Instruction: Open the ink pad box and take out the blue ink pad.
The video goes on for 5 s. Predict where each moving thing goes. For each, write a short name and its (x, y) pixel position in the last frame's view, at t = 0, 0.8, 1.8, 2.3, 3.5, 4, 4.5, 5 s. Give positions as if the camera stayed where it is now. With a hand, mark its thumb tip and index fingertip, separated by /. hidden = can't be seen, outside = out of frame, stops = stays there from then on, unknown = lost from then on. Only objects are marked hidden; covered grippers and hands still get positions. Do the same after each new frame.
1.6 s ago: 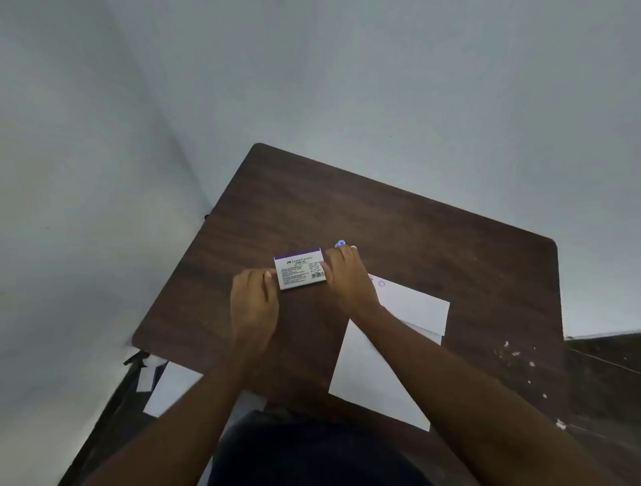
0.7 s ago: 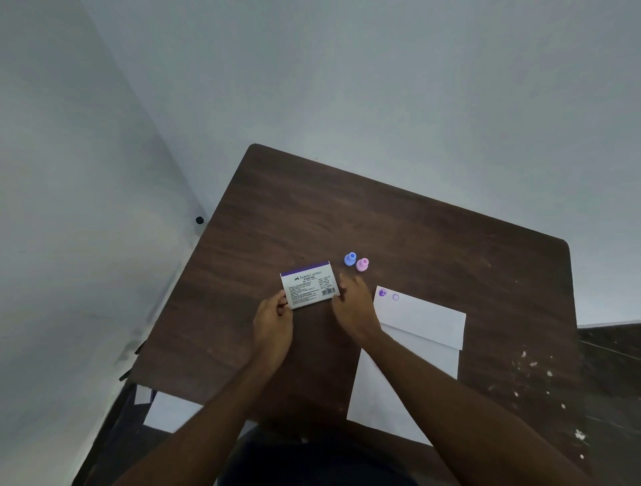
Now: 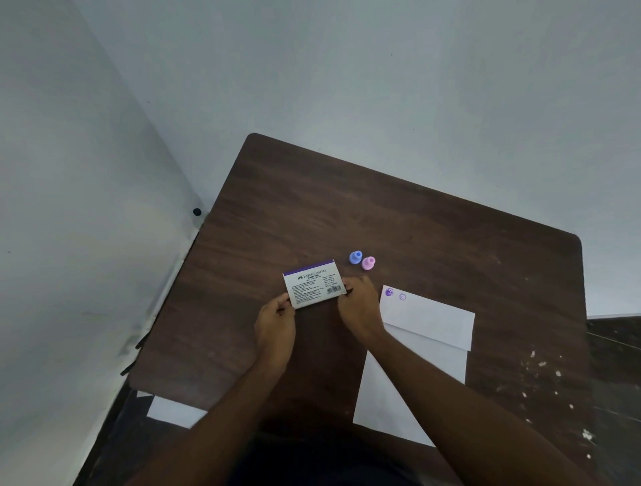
ink pad box with white lid: (314, 284) (307, 268) (309, 260) stops
small blue stamp: (357, 257) hidden (354, 253) (357, 254) (348, 276) (345, 275) (352, 269) (345, 257)
blue stamp cap: (355, 261) hidden hidden (353, 257) (344, 276) (341, 275) (318, 274) (272, 288)
left hand: (290, 305)/(291, 293) (278, 274)/(277, 258) (300, 267)/(309, 253) (311, 270)/(319, 258) (344, 279)/(339, 270) (343, 279)/(338, 267) (324, 285)/(318, 267) (274, 296)/(270, 281)
right hand: (342, 289)/(337, 283) (331, 256)/(324, 245) (350, 251)/(358, 247) (355, 251)/(360, 255) (353, 271)/(348, 276) (352, 271)/(345, 273) (359, 266)/(344, 268) (347, 256)/(338, 256)

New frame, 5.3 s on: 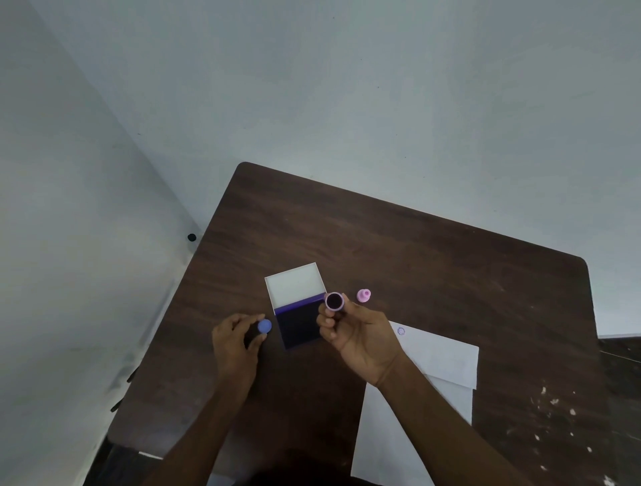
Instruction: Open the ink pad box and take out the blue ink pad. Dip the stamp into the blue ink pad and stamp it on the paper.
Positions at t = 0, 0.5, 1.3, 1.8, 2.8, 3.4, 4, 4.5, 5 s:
small blue stamp: (335, 302) (325, 306) (319, 309) (320, 305) (310, 321) (292, 317) (298, 319) (390, 343) (418, 337)
left hand: (263, 338)/(255, 321) (328, 327)/(314, 301) (319, 319)/(313, 296) (317, 314)/(316, 290) (301, 348)/(282, 305) (299, 343)/(280, 306) (302, 344)/(280, 304) (341, 336)/(334, 313) (396, 345)/(395, 325)
right hand: (335, 301)/(326, 299) (331, 307)/(313, 301) (328, 306)/(310, 299) (326, 304)/(307, 297) (307, 323)/(311, 317) (287, 325)/(295, 311) (295, 324)/(301, 317) (387, 346)/(393, 350) (418, 338)/(422, 342)

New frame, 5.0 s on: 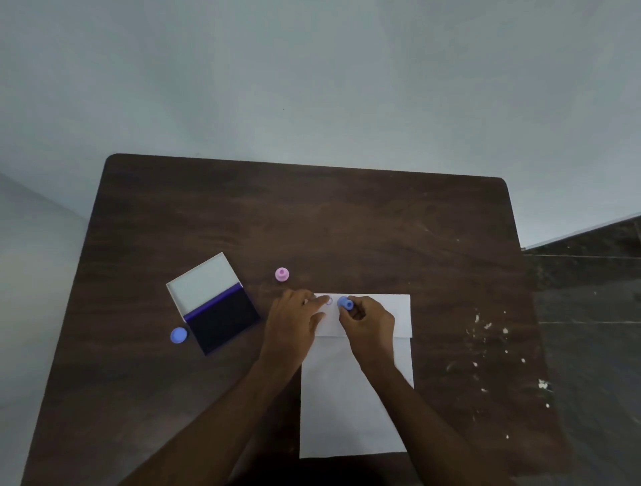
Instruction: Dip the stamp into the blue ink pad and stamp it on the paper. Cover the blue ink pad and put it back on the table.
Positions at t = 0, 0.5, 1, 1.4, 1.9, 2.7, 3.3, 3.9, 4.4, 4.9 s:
small blue stamp: (346, 303) (346, 302) (345, 301) (345, 301) (343, 300) (350, 306) (361, 319) (270, 328) (225, 337) (211, 335)
blue stamp cap: (178, 336) (178, 336) (178, 336) (178, 336) (178, 336) (178, 336) (178, 336) (178, 336) (177, 335) (156, 343)
left hand: (323, 317)/(320, 297) (325, 321)/(319, 299) (323, 323)/(319, 300) (327, 309)/(321, 287) (323, 315)/(317, 295) (324, 310)/(325, 286) (328, 315)/(321, 289) (184, 353)/(178, 339) (180, 343)/(160, 325) (158, 347)/(153, 335)
right hand: (344, 304)/(351, 307) (343, 304)/(351, 301) (341, 303)/(349, 303) (340, 302)/(349, 302) (338, 300)/(346, 305) (342, 309)/(352, 310) (351, 321)/(361, 317) (270, 331)/(272, 322) (231, 338)/(226, 334) (216, 338)/(211, 336)

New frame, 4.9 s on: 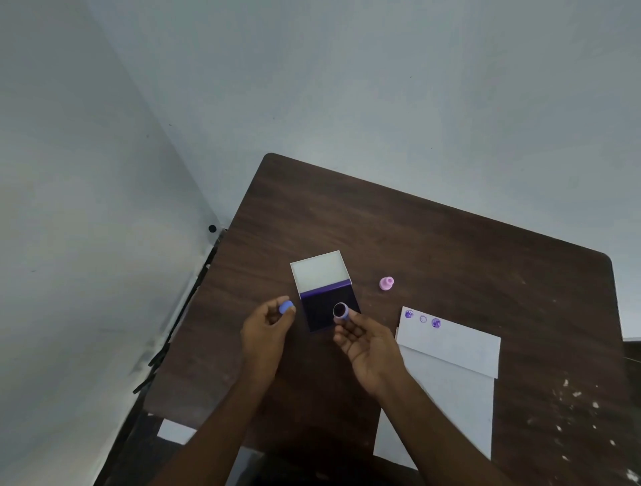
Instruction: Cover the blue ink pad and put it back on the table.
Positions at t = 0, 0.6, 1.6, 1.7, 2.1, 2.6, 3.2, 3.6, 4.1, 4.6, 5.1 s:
small blue stamp: (342, 311) (334, 309) (329, 310) (328, 310) (329, 307) (328, 306) (332, 304) (344, 297) (405, 293) (403, 286) (400, 286)
blue stamp cap: (285, 307) (292, 301) (314, 310) (316, 310) (320, 308) (319, 307) (323, 304) (336, 296) (400, 295) stops
left hand: (291, 309)/(285, 298) (291, 303)/(296, 294) (320, 321)/(316, 293) (320, 321)/(313, 288) (323, 318)/(315, 303) (323, 317)/(317, 303) (327, 313)/(320, 294) (336, 311)/(323, 278) (346, 308)/(343, 292) (351, 314)/(348, 296) (348, 305)/(347, 297)
right hand: (347, 314)/(339, 312) (340, 312)/(332, 309) (332, 311)/(329, 304) (330, 311)/(329, 304) (329, 310)/(330, 301) (328, 308)/(328, 300) (331, 309)/(331, 301) (346, 298)/(344, 293) (401, 292)/(406, 293) (395, 285)/(407, 282) (387, 276)/(387, 273)

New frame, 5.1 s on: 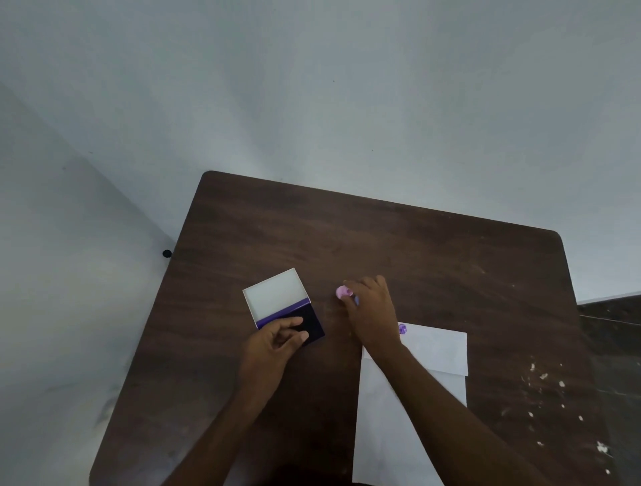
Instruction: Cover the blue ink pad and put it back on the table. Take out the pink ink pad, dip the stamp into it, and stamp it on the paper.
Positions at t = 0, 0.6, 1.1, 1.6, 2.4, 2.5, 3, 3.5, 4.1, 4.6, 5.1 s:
small pink stamp: (345, 292) (299, 333) (282, 341) (272, 340) (285, 327) (286, 326) (299, 327) (279, 332) (294, 333) (415, 349) (421, 334)
pink stamp cap: (340, 294) (289, 334) (271, 343) (250, 348) (242, 345) stops
left hand: (303, 333)/(302, 323) (294, 342)/(288, 326) (276, 355)/(271, 332) (257, 362)/(250, 338) (246, 358)/(236, 338) (247, 357)/(236, 334) (293, 363)/(265, 320) (285, 359)/(265, 320) (287, 361)/(265, 320) (364, 354)/(364, 339) (410, 340)/(401, 314)
right hand: (344, 291)/(344, 287) (298, 339)/(298, 326) (277, 346)/(278, 337) (278, 345)/(270, 334) (293, 330)/(278, 323) (292, 330)/(277, 323) (294, 327)/(298, 322) (271, 341)/(279, 331) (293, 341)/(298, 327) (415, 346)/(413, 351) (423, 329)/(421, 338)

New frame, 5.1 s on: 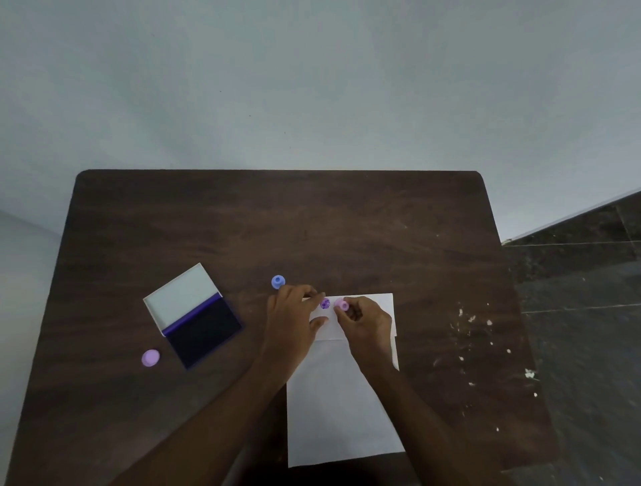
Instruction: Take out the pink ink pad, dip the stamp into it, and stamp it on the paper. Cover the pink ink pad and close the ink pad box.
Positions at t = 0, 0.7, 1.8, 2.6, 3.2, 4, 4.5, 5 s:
small pink stamp: (342, 306) (341, 303) (340, 302) (338, 324) (219, 355) (168, 362) (159, 369) (158, 361)
pink stamp cap: (150, 358) (150, 358) (150, 358) (150, 358) (150, 358) (147, 366) (173, 366) (159, 363)
left hand: (329, 314)/(320, 288) (327, 319)/(318, 299) (323, 328)/(318, 305) (298, 323)/(286, 308) (153, 375)/(134, 360) (141, 370)/(137, 368) (160, 388)/(152, 371) (148, 389)/(145, 373)
right hand: (340, 301)/(343, 309) (339, 299)/(342, 303) (335, 302)/(339, 302) (335, 321)/(339, 318) (224, 353)/(223, 348) (170, 362)/(174, 358) (157, 368)/(164, 361) (148, 367)/(156, 357)

